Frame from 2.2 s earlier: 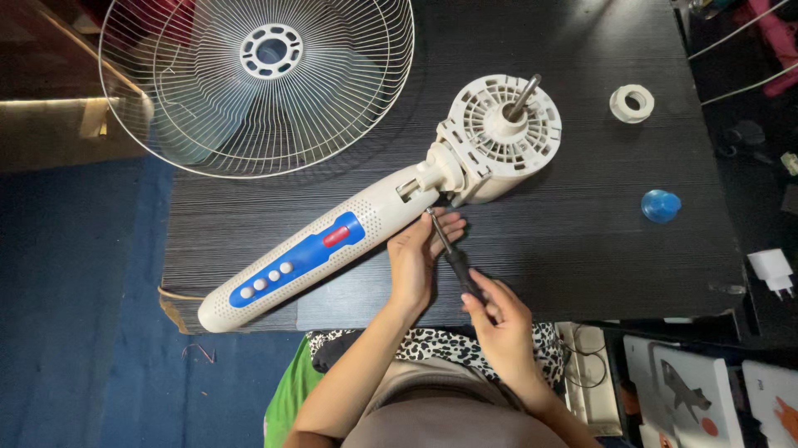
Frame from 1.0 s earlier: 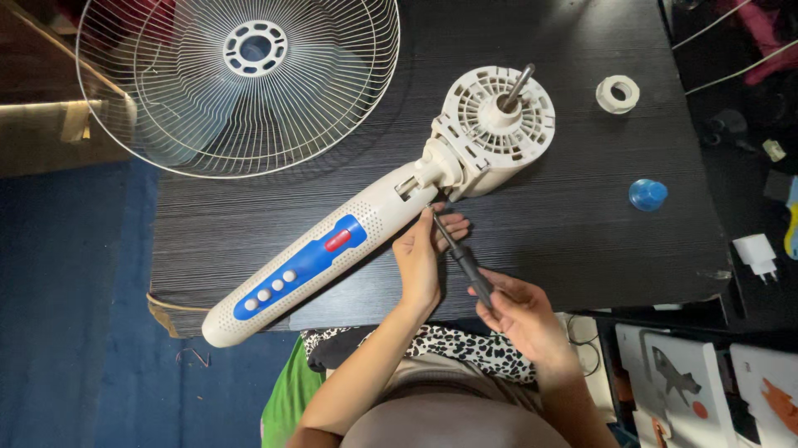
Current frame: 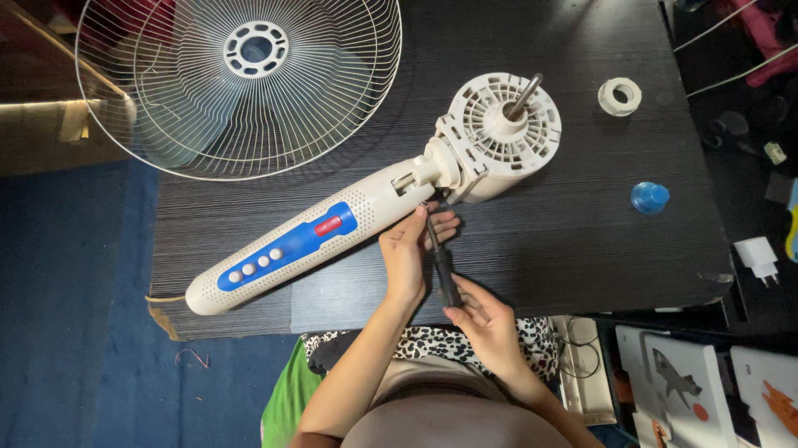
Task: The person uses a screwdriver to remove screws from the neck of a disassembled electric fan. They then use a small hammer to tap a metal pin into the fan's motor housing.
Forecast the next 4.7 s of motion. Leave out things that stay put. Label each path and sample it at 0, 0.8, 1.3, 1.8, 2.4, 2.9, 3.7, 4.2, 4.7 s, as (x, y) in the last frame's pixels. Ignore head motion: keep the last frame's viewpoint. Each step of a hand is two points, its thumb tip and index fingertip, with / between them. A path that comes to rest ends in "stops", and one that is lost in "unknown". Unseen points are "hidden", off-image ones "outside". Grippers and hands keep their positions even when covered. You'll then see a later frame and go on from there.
black-handled screwdriver: (441, 261) (448, 261) (471, 269) (462, 262) (453, 269) (457, 261) (485, 233) (454, 247) (459, 244)
white fan body with motor and blue control panel: (375, 203) (376, 202) (389, 215) (384, 202) (380, 201) (380, 199) (392, 181) stops
silver metal bolt: (423, 205) (434, 210) (441, 213) (433, 207) (430, 208) (430, 206) (444, 183) stops
left hand: (419, 207)/(439, 206) (425, 209)/(432, 206) (435, 216)/(451, 212) (424, 215)/(443, 210) (428, 210)/(440, 207) (424, 212)/(437, 205) (440, 186)/(451, 185) (437, 186)/(451, 184) (438, 187)/(458, 188)
right hand: (447, 311)/(451, 274) (451, 313)/(463, 275) (504, 302)/(476, 289) (469, 311)/(484, 281) (479, 312)/(450, 299) (465, 307)/(475, 291) (493, 261)/(500, 240) (478, 285)/(461, 266) (465, 286)/(465, 262)

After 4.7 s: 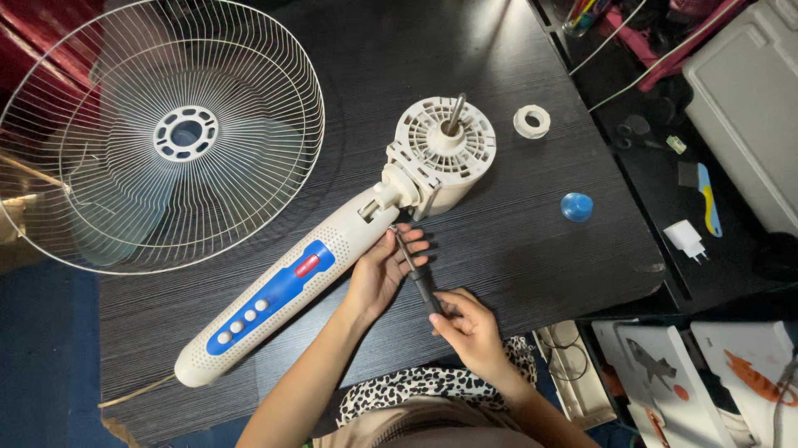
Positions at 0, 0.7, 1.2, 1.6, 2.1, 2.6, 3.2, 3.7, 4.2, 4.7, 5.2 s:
black-handled screwdriver: (420, 280) (417, 281) (433, 274) (442, 272) (442, 273) (437, 276) (434, 274) (426, 278) (421, 283) stops
right hand: (433, 319)/(429, 296) (432, 315)/(423, 306) (456, 304)/(449, 293) (466, 301)/(458, 288) (462, 301)/(454, 289) (459, 305)/(451, 290) (449, 309)/(449, 287) (441, 307)/(427, 285) (424, 313)/(431, 283) (447, 319)/(429, 292) (425, 330)/(435, 295)

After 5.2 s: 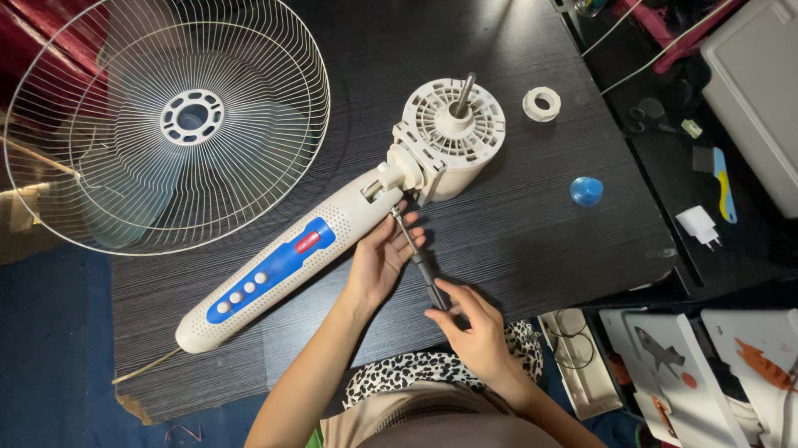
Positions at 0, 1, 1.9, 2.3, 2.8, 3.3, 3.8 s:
right hand: (428, 314)/(437, 280) (450, 301)/(432, 283) (425, 319)/(437, 284) (440, 308)/(418, 302) (430, 313)/(429, 309) (427, 311)/(441, 293) (436, 301)/(412, 307)

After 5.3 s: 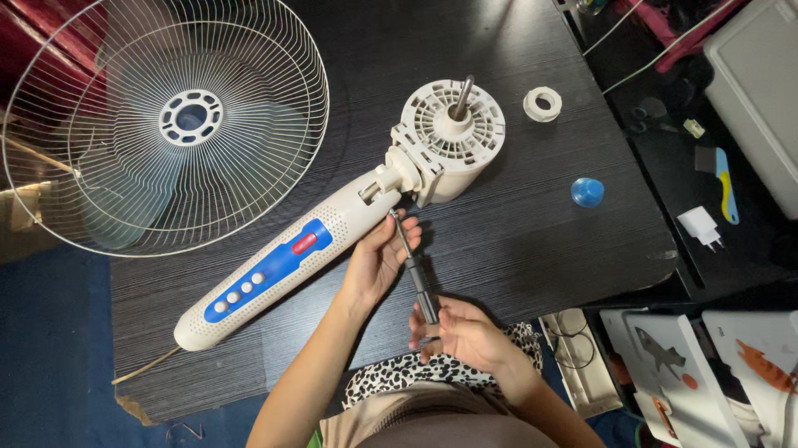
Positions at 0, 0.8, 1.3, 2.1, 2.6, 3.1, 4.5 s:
right hand: (443, 314)/(421, 313) (431, 306)/(441, 306) (451, 296)/(427, 291) (426, 304)/(439, 288) (431, 307)/(417, 313) (421, 310)/(438, 307) (439, 302)/(412, 298)

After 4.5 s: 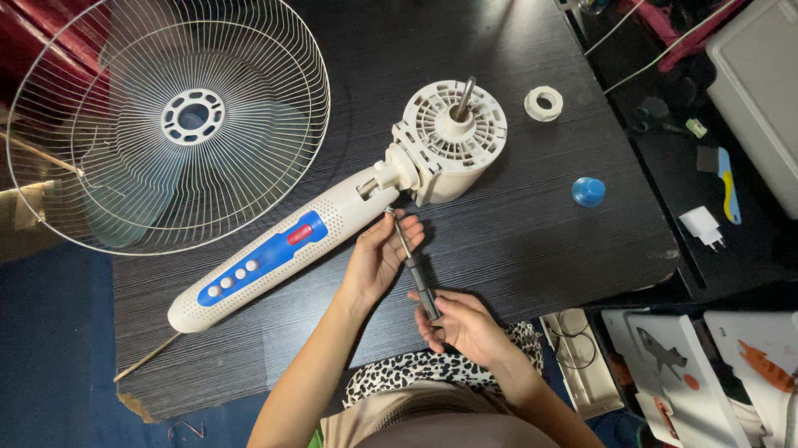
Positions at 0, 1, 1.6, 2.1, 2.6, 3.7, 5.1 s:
black-handled screwdriver: (416, 273) (422, 272) (462, 253) (475, 255) (468, 259) (535, 287) (544, 135)
white fan body with motor and blue control panel: (342, 207) (342, 208) (341, 207) (347, 217) (345, 219) (383, 219) (370, 238)
silver metal bolt: (388, 209) (390, 211) (407, 226) stops
left hand: (387, 215)/(403, 213) (387, 217)/(400, 216) (400, 229)/(410, 236) (381, 217)/(364, 183) (380, 217)/(372, 181) (387, 225)/(386, 217) (397, 241)/(374, 202)
right hand: (440, 301)/(414, 297) (432, 313)/(433, 298) (465, 290)/(465, 274) (474, 286)/(473, 265) (473, 288)/(471, 269) (479, 279)/(496, 294) (531, 156)/(548, 153)

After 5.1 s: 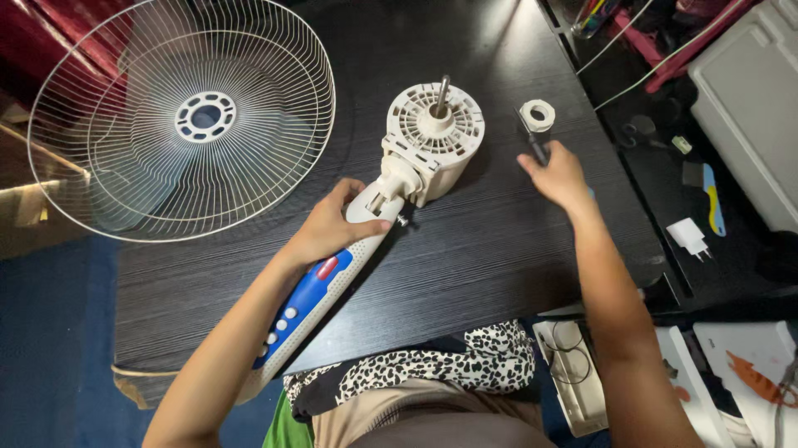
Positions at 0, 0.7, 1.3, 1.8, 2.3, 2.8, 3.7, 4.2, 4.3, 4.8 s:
black-handled screwdriver: (535, 143) (509, 163) (482, 185) stops
white fan body with motor and blue control panel: (362, 227) (377, 244) (372, 247) (375, 248) (373, 248) (372, 248) (374, 248) (370, 250) (370, 250) (370, 259)
silver metal bolt: (401, 220) (401, 220) (412, 229) (416, 226) (413, 222) (420, 216) (421, 208) (428, 213) (427, 212) (471, 177)
left hand: (386, 228)/(368, 193) (400, 239)/(383, 205) (399, 242)/(383, 209) (399, 243)/(383, 208) (399, 242)/(384, 208) (399, 241)/(384, 208) (400, 240)/(385, 206) (398, 241)/(382, 206) (398, 242)/(382, 207) (400, 251)/(382, 216)
right hand: (522, 162)/(538, 160) (455, 204)/(465, 197) (410, 230)/(411, 249) (410, 246)/(422, 244) (410, 234)/(409, 246) (410, 241)/(417, 233) (415, 238)/(417, 233) (418, 239)/(422, 233) (418, 237)/(419, 231) (458, 196)/(459, 192)

